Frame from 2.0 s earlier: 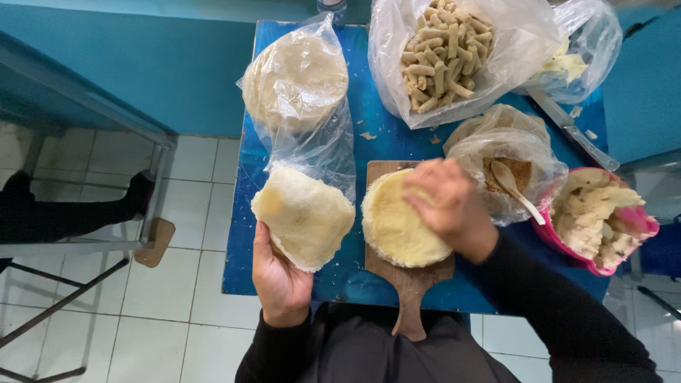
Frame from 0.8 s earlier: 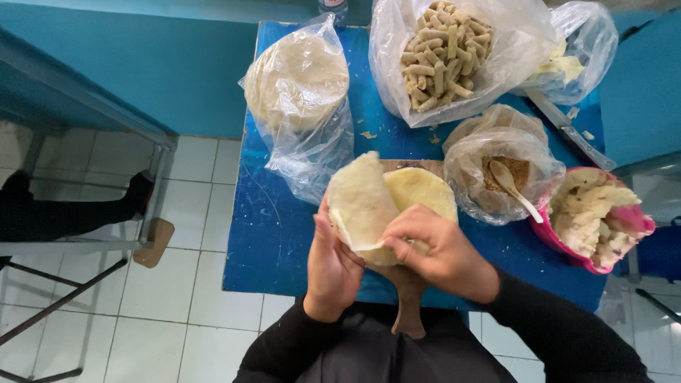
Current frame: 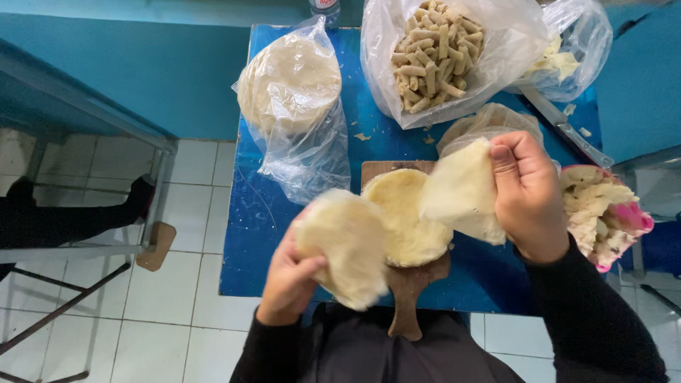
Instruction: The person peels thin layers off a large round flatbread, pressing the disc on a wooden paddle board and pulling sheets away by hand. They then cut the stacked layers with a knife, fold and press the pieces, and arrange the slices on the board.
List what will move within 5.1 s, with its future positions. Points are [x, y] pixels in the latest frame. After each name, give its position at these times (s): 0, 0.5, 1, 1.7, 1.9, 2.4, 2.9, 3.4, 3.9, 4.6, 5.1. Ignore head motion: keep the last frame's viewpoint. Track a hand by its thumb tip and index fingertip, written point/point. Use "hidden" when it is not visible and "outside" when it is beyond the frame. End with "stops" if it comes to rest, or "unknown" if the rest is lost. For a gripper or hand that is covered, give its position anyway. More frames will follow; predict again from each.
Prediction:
thin bunch of flatbread layers: [343, 247] [282, 235] [305, 227] [384, 214] [399, 214] [398, 235] [406, 255] [341, 245] [289, 238] [348, 225] [393, 214]
thin round flatbread sheet: [464, 191] [402, 220] [401, 217] [419, 196] [419, 196] [419, 196] [419, 196] [419, 196] hidden hidden hidden
thin round flatbread sheet: hidden hidden hidden hidden hidden [402, 224] [407, 229] [456, 200] [406, 218] [421, 203] [421, 203]
left hand: [324, 261]/[317, 207] [254, 238]/[268, 212] [273, 233]/[293, 209] [361, 242]/[374, 200] [393, 262]/[375, 196] [379, 254]/[374, 200] [379, 266]/[380, 207] [301, 258]/[315, 213] [262, 256]/[264, 214] [327, 243]/[330, 197] [387, 253]/[364, 191]
right hand: [493, 146]/[485, 154] [413, 174]/[408, 179] [420, 198]/[411, 165] [393, 260]/[390, 252] [401, 251]/[396, 250] [425, 211]/[420, 214] [417, 221]/[411, 213] [491, 168]/[488, 167] [420, 192]/[418, 190] [398, 252]/[403, 227] [405, 242]/[397, 242]

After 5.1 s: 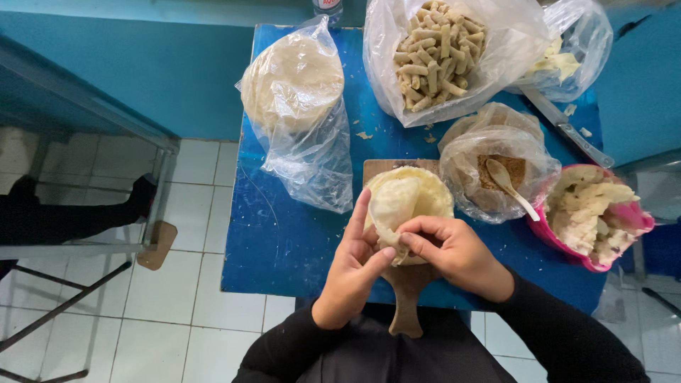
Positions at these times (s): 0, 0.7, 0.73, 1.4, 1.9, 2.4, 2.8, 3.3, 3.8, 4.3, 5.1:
thin bunch of flatbread layers: [394, 213] [398, 210] [399, 210] [401, 211] [400, 215] [417, 229] [390, 231] [362, 225] [293, 215] [298, 219] [317, 219]
thin round flatbread sheet: hidden hidden hidden hidden hidden hidden hidden [405, 223] [456, 221] [404, 217] [402, 214]
left hand: [388, 251]/[365, 190] [398, 252]/[362, 191] [396, 252]/[361, 192] [386, 260]/[366, 199] [392, 239]/[382, 199] [388, 244]/[398, 226] [391, 240]/[404, 229] [312, 213]/[347, 196] [246, 221]/[274, 195] [252, 224]/[284, 198] [265, 220]/[305, 196]
right hand: [406, 241]/[398, 241] [404, 244]/[398, 236] [403, 245]/[398, 234] [394, 244]/[402, 217] [404, 239]/[403, 234] [407, 241]/[415, 212] [403, 247]/[401, 235] [466, 204]/[455, 205] [482, 203]/[466, 196] [419, 192]/[409, 179] [384, 216]/[370, 202]

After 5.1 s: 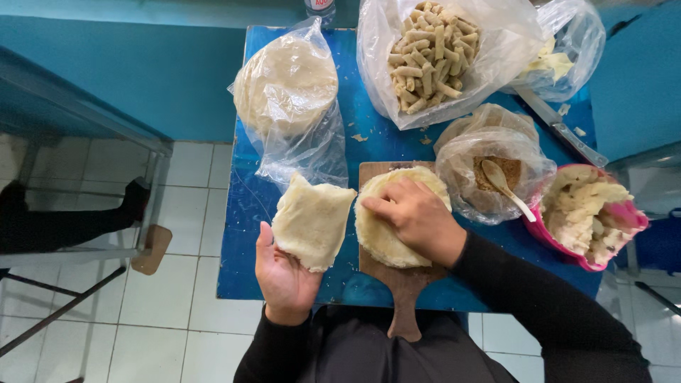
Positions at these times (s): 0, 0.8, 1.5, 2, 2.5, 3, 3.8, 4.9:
thin bunch of flatbread layers: [313, 221] [314, 223] [374, 212] [376, 211] [378, 217] [385, 223] [289, 225] [301, 225]
thin round flatbread sheet: hidden hidden hidden hidden hidden hidden [452, 200] [399, 213]
left hand: [261, 224]/[300, 199] [266, 225]/[302, 198] [329, 228]/[373, 206] [351, 239]/[376, 223] [364, 244]/[382, 220] [384, 252]/[386, 226] [248, 224]/[276, 196] [263, 224]/[287, 197]
right hand: [380, 217]/[366, 204] [379, 213]/[362, 203] [373, 264]/[376, 241] [384, 251]/[381, 245] [396, 236]/[390, 237] [393, 243]/[390, 241] [482, 172]/[470, 168] [414, 210]/[405, 167]

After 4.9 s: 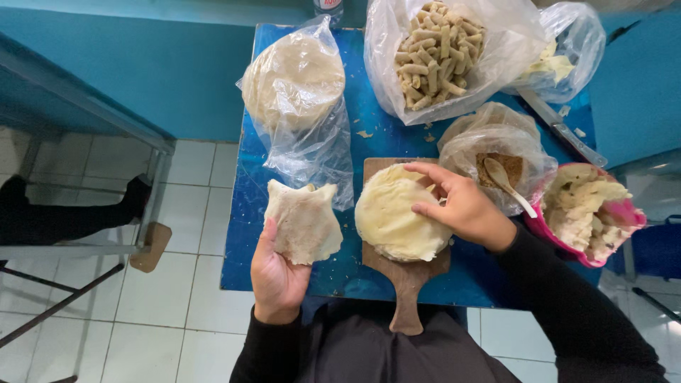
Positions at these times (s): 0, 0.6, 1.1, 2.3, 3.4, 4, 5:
thin bunch of flatbread layers: [303, 221] [374, 204] [409, 254] [403, 209] hidden hidden hidden
kitchen knife: [561, 126] [561, 126] [561, 126] [561, 126] [571, 120] [573, 191] [473, 212]
left hand: [267, 219]/[290, 194] [374, 258]/[373, 213] [397, 251]/[393, 206] [391, 218]/[389, 187] [406, 165]/[401, 163] [398, 185]/[385, 166] [421, 234]/[419, 186]
right hand: [416, 210]/[407, 167] [424, 221]/[398, 194] [424, 262]/[398, 249] [412, 201]/[414, 187] [589, 137]/[605, 133] [550, 249]/[552, 234] [473, 241]/[465, 232]

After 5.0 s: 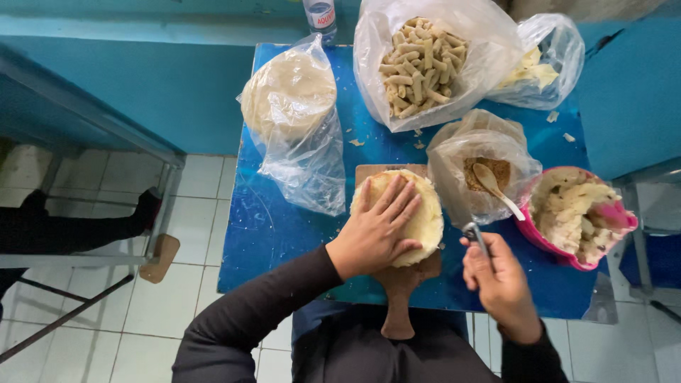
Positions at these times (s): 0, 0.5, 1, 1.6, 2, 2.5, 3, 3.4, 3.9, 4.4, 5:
kitchen knife: [468, 218] [411, 216] [406, 222] [406, 216] [410, 226] [410, 228] [414, 238] [416, 244] [424, 257] [441, 283] [498, 262]
left hand: [419, 242]/[415, 194] [373, 209]/[376, 180] [374, 221]/[405, 182] [375, 223]/[388, 207] [377, 214]/[390, 200] [374, 216]/[398, 198] [380, 204]/[396, 194] [380, 202]/[403, 187] [379, 199]/[403, 185] [385, 186]/[397, 177] [361, 211]/[391, 183]
right hand: [472, 249]/[465, 240] [430, 252]/[431, 220] [420, 253]/[419, 217] [414, 252]/[410, 212] [427, 266]/[419, 223] [429, 278]/[422, 234] [432, 285]/[430, 244] [433, 286]/[430, 245] [441, 301]/[438, 264] [461, 322]/[458, 284] [476, 294]/[484, 283]

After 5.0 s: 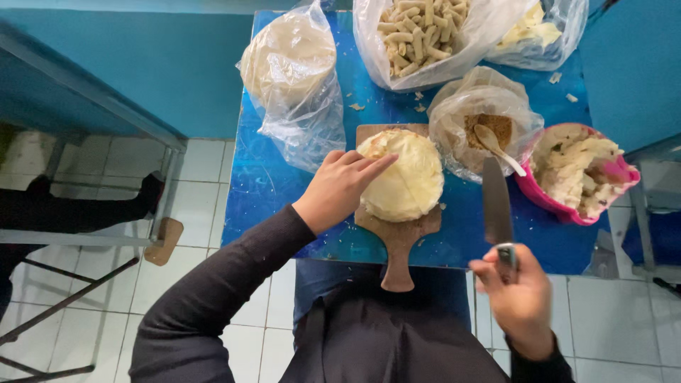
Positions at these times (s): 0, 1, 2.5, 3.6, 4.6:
round stack of flatbread sheets: [399, 176] [402, 178] [396, 183] [382, 179] [389, 181]
kitchen knife: [500, 226] [402, 231] [447, 227] [435, 190] [403, 191]
left hand: [363, 183]/[392, 153] [375, 163]/[369, 154] [370, 200]/[352, 188] [356, 196]/[354, 177] [368, 196]/[365, 181]
right hand: [478, 263]/[486, 252] [417, 243]/[419, 230] [429, 237]/[429, 231] [445, 229]/[447, 197] [418, 230]/[414, 188]

